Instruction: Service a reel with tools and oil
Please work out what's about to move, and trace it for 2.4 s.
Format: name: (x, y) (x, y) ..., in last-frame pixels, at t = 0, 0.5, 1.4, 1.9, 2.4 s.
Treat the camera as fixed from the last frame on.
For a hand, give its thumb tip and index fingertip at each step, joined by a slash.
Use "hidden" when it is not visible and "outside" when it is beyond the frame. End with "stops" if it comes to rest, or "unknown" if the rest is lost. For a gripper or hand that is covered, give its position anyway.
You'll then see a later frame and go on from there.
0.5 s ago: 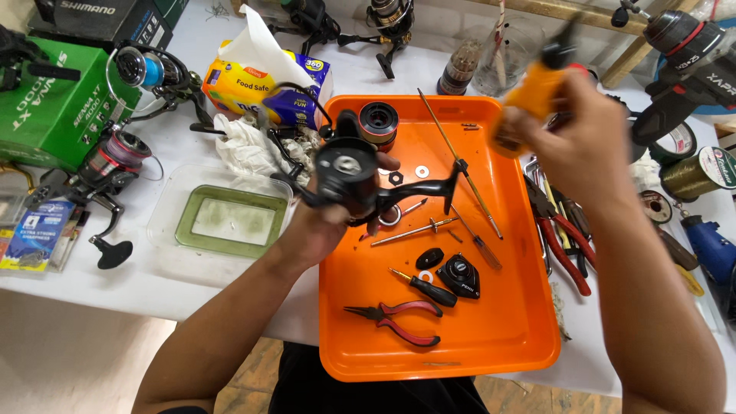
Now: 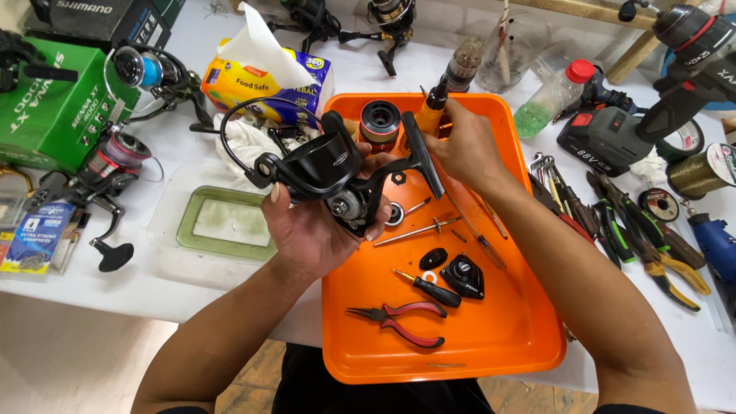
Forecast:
black spinning reel body: (325, 173) (349, 187) (411, 267) (416, 266) (415, 245)
metal reel main shaft with washer: (417, 231) (417, 231) (501, 240) (491, 224) (463, 196)
left hand: (281, 192)/(368, 153) (305, 205)/(391, 175) (379, 318)/(438, 248) (394, 311)/(426, 265) (403, 270)/(440, 258)
right hand: (416, 136)/(427, 121) (457, 230)/(450, 216) (570, 225)/(554, 210) (538, 206)/(544, 199) (489, 178)/(498, 179)

